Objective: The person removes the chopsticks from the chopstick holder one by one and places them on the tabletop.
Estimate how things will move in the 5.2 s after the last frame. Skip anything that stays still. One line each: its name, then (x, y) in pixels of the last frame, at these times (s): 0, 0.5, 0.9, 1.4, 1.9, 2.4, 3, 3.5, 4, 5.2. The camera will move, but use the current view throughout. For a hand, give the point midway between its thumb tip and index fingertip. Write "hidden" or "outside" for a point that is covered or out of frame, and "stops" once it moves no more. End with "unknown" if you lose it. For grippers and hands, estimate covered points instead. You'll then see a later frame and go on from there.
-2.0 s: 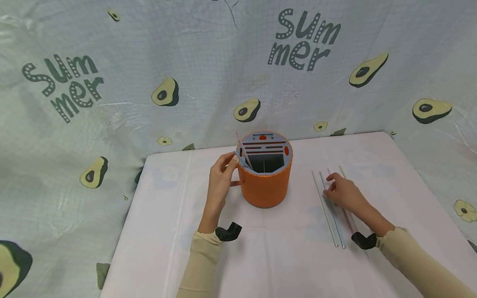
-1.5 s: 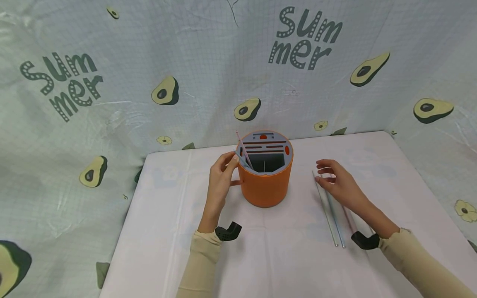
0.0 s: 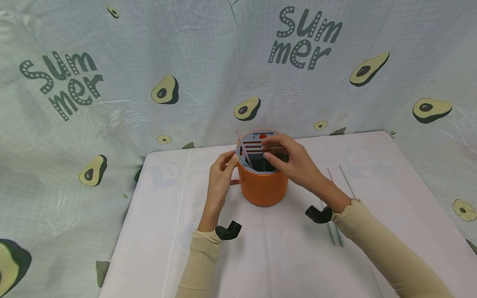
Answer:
pink chopstick: (244, 151) (244, 151) (245, 151) (248, 153) (256, 144) (272, 132) (300, 117) (324, 141) (347, 173) (371, 204)
right hand: (260, 150) (244, 151) (242, 155) (244, 156) (253, 146) (269, 127) (300, 105) (324, 122) (343, 152) (361, 186)

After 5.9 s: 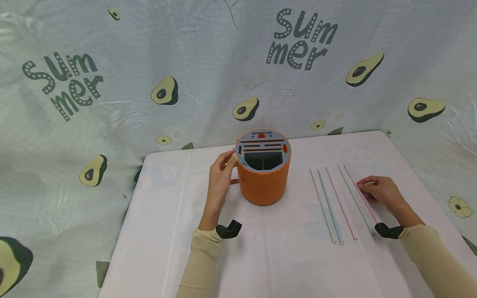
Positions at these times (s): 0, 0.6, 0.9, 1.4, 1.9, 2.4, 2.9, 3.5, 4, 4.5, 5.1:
blue chopstick: hidden hidden hidden hidden hidden (242, 160) (242, 160) (242, 160) (242, 160) (244, 161) (251, 154)
right hand: (356, 186) (356, 175) (348, 171) (332, 165) (309, 161) (284, 157) (262, 159) (246, 164) (245, 167) (245, 167) (248, 159)

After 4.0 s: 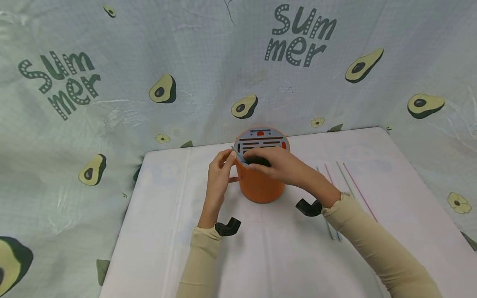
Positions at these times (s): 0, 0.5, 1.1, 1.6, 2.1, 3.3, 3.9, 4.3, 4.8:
blue chopstick: (241, 157) (243, 159) (250, 152) (265, 141) (295, 126) (339, 157) (366, 177) (376, 187) (375, 189)
right hand: (243, 165) (243, 165) (246, 157) (259, 142) (290, 121) (334, 142) (356, 160) (364, 169) (364, 177)

